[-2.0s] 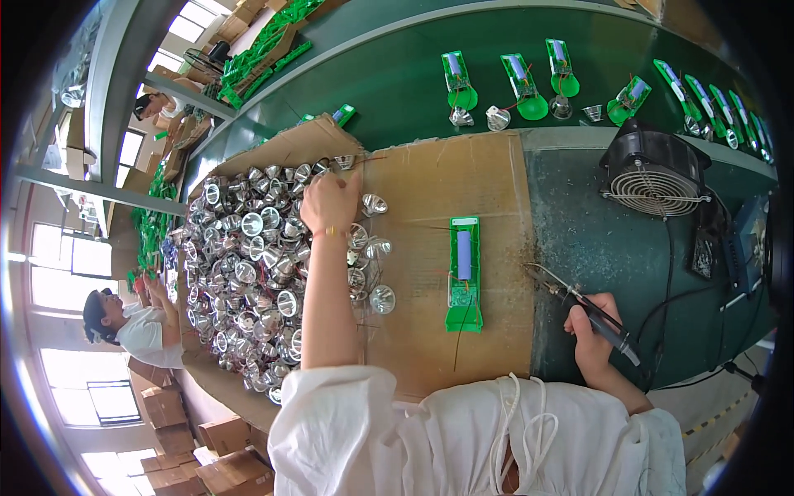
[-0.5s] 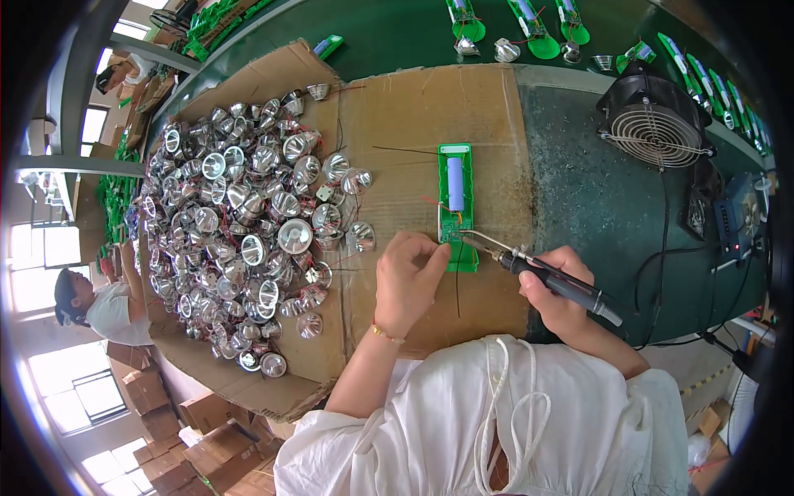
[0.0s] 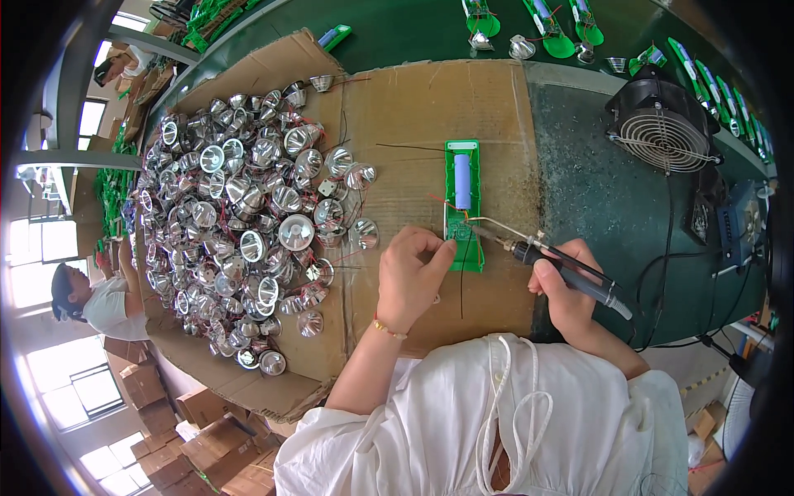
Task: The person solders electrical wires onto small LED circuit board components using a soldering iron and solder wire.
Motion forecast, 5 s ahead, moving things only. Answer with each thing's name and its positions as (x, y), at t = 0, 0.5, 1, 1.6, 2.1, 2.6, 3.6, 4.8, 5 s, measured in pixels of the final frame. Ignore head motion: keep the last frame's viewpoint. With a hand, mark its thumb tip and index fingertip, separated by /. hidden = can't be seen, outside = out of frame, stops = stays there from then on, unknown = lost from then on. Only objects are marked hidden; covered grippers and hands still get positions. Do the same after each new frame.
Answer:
soldering iron with solder feeder: (564, 272) (565, 280) (565, 285) (560, 283) (558, 278) (564, 274) (586, 272) (592, 264) (589, 261)
green housing with battery and circuit board: (333, 37) (333, 37) (333, 37) (333, 37) (333, 37) (333, 37) (333, 37) (373, 31) (385, 25)
left hand: (449, 242)/(441, 248) (455, 245)/(447, 248) (457, 243)/(446, 249) (457, 242)/(446, 248) (455, 243)/(445, 249) (455, 242)/(447, 249) (458, 238)/(430, 237) (359, 48)/(348, 35) (389, 41)/(375, 34)
right hand: (539, 261)/(547, 258) (540, 273)/(550, 269) (541, 281)/(555, 271) (534, 279)/(545, 270) (533, 271)/(543, 265) (539, 267)/(547, 261) (562, 261)/(568, 257) (568, 253)/(577, 248) (568, 253)/(577, 249)

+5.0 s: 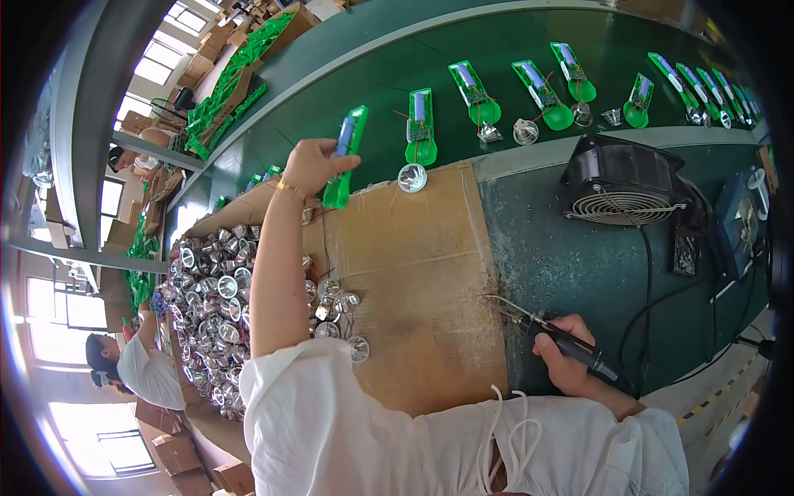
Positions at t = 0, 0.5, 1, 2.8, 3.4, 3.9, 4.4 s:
soldering iron with solder feeder: (561, 339) (568, 331) (567, 331) (554, 361) (518, 371) (518, 370) (516, 365)
green housing with battery and circuit board: (345, 156) (426, 298) (443, 328) (431, 313) stops
silver LED reflector cup with wires: hidden hidden hidden (396, 380) (423, 384) (426, 382) (430, 382)
left hand: (355, 164)/(344, 156) (425, 297)/(420, 274) (450, 337)/(431, 297) (394, 349)/(391, 346) (426, 350)/(420, 350) stops
right hand: (538, 335)/(548, 329) (544, 321)/(550, 319) (543, 323)/(548, 320) (529, 356)/(539, 342) (492, 369)/(505, 360) (496, 366)/(507, 357) (491, 358)/(502, 353)

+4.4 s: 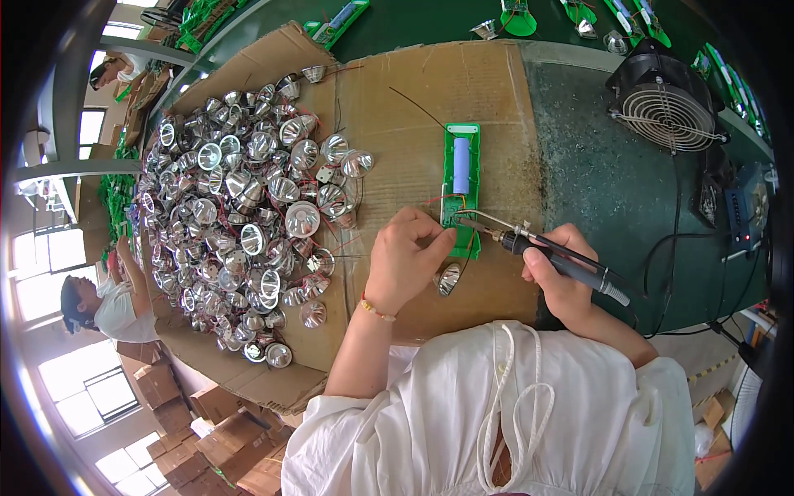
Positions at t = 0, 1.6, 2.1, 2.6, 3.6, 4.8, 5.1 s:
soldering iron with solder feeder: (556, 260) (615, 245) (615, 248) (613, 246) (609, 222) (606, 234) (599, 249)
green housing with battery and circuit board: (460, 190) (442, 215) (450, 230) (441, 208) (185, 123) hidden hidden
green housing with battery and circuit board: (340, 24) (340, 24) (340, 24) (340, 24) (340, 24) (340, 24) (389, 5)
silver LED reflector cup with wires: (448, 278) (442, 322) (446, 332) (421, 298) hidden hidden hidden
left hand: (450, 232)/(441, 236) (451, 190)/(454, 128) (460, 213)/(459, 140) (457, 200)/(446, 143) (194, 119)/(197, 109) (199, 94)/(182, 77) (371, 42)/(356, 22)
right hand: (530, 249)/(539, 245) (602, 230)/(603, 232) (600, 230)/(600, 232) (600, 228)/(599, 232) (603, 212)/(603, 219) (593, 225)/(596, 226) (580, 237)/(587, 236)

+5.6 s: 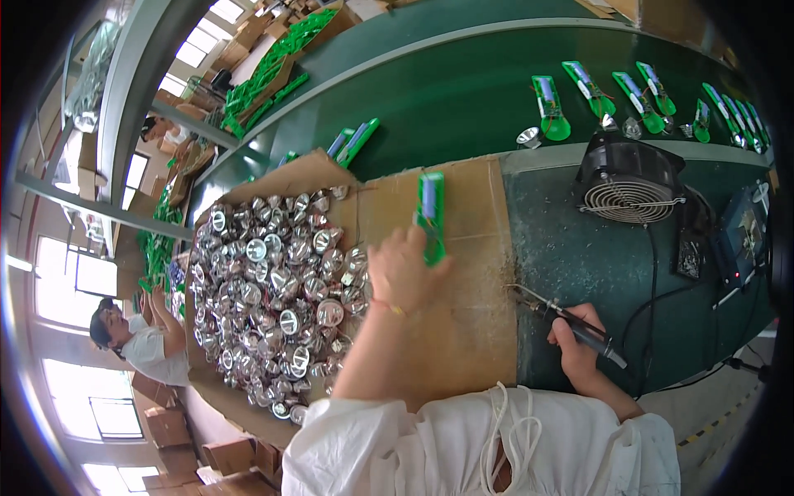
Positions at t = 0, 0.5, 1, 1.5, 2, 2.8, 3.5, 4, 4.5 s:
soldering iron with solder feeder: (577, 326) (577, 326) (556, 361) (549, 355) (558, 355) (544, 349) (566, 341) (580, 329) (577, 329)
green housing with battery and circuit board: (431, 218) (477, 145) stops
green housing with battery and circuit board: (359, 141) (359, 141) (359, 141) (359, 141) (359, 141) (359, 141) (359, 141) (359, 141) (405, 165)
left hand: (450, 259)/(422, 242) (351, 232)/(342, 230) (452, 331)/(448, 333) (460, 328)/(453, 330) (450, 331)/(448, 328) (461, 328)/(454, 332) (458, 329)/(450, 330) (434, 146)/(429, 150) (399, 194)/(393, 197)
right hand: (556, 319)/(563, 317) (559, 320)/(564, 316) (531, 356)/(541, 347) (524, 349)/(533, 345) (541, 351)/(549, 343) (522, 343)/(533, 338) (547, 333)/(555, 329) (554, 319)/(562, 317) (552, 319)/(561, 317)

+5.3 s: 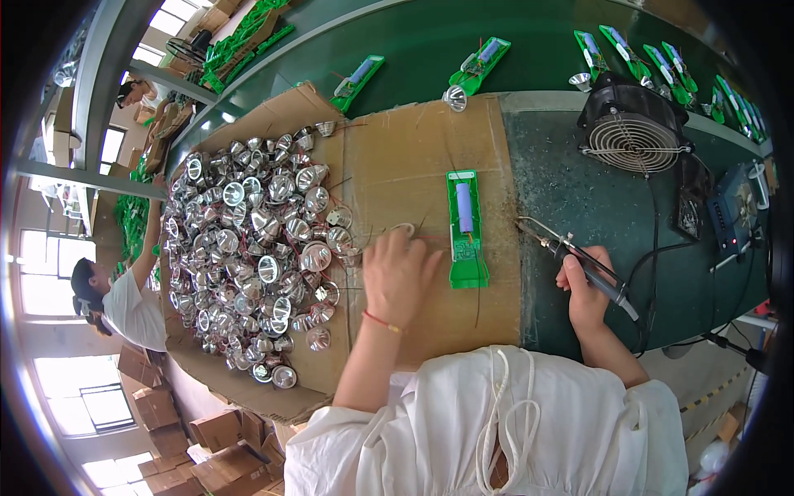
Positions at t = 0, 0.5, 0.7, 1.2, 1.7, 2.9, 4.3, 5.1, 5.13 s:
soldering iron with solder feeder: (587, 269) (588, 269) (588, 269) (561, 291) (558, 288) (562, 297) (586, 275) (585, 265) (586, 264)
green housing with battery and circuit board: (466, 229) (466, 229) (466, 229) (466, 229) (466, 229) (466, 229) (460, 74) (465, 54) (465, 54)
silver LED reflector cup with wires: (402, 232) (423, 262) (425, 267) (429, 278) hidden hidden (452, 100) (437, 78) (437, 78)
left hand: (430, 248)/(413, 250) (442, 255)/(432, 237) (436, 255)/(434, 251) (456, 266)/(448, 271) (460, 266)/(451, 273) (462, 269)/(458, 270) (427, 103)/(414, 106) (424, 248)/(391, 242) (405, 241)/(375, 237)
right hand: (570, 254)/(573, 256) (570, 255)/(575, 254) (571, 255)/(575, 255) (533, 287)/(543, 279) (530, 278)/(540, 276) (536, 287)/(546, 284) (563, 259)/(570, 258) (568, 254)/(573, 253) (569, 253)/(574, 252)

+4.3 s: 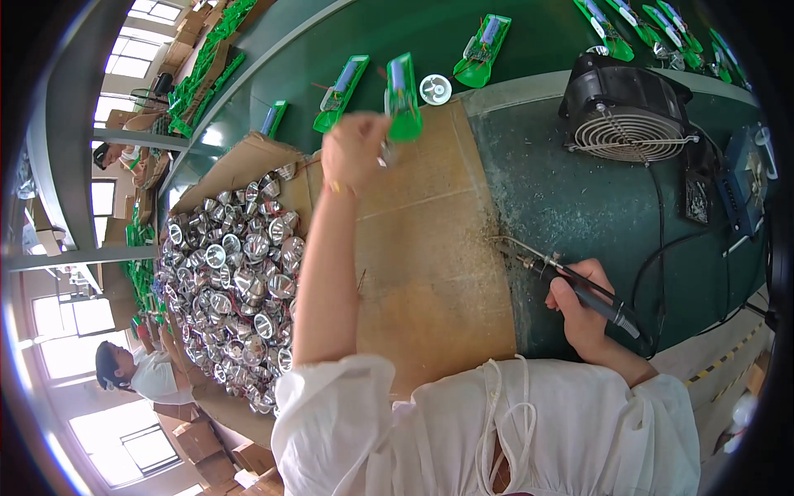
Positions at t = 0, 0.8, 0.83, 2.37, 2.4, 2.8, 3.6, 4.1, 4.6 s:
soldering iron with solder feeder: (583, 293) (581, 282) (582, 282) (541, 314) (542, 315) (531, 311) (546, 314) (574, 285) (565, 292)
green housing with battery and circuit board: (402, 97) (385, 89) stops
green housing with battery and circuit board: (340, 93) (340, 93) (340, 93) (340, 93) (340, 93) (340, 93) (340, 93) (432, 251) (376, 74)
green housing with battery and circuit board: (273, 119) (273, 119) (273, 119) (273, 119) (273, 119) (273, 119) (273, 119) (273, 119) (300, 95)
silver LED reflector cup with wires: (383, 154) (359, 130) stops
silver LED reflector cup with wires: hidden hidden hidden (443, 320) (443, 321) (445, 329) (442, 329) (438, 334) (371, 128)
left hand: (383, 123)/(372, 127) (406, 287)/(372, 286) (386, 282)/(355, 284) (427, 290)/(421, 298) (427, 290)/(421, 298) (428, 296)/(424, 300) (427, 296)/(423, 301) (424, 296)/(419, 297) (307, 107)/(298, 113)
right hand: (556, 279)/(565, 275) (561, 273)/(568, 269) (563, 272)/(569, 268) (516, 307)/(528, 300) (514, 308)/(526, 300) (500, 303)/(511, 296) (517, 307)/(528, 296) (544, 275)/(553, 270) (533, 283)/(543, 276)

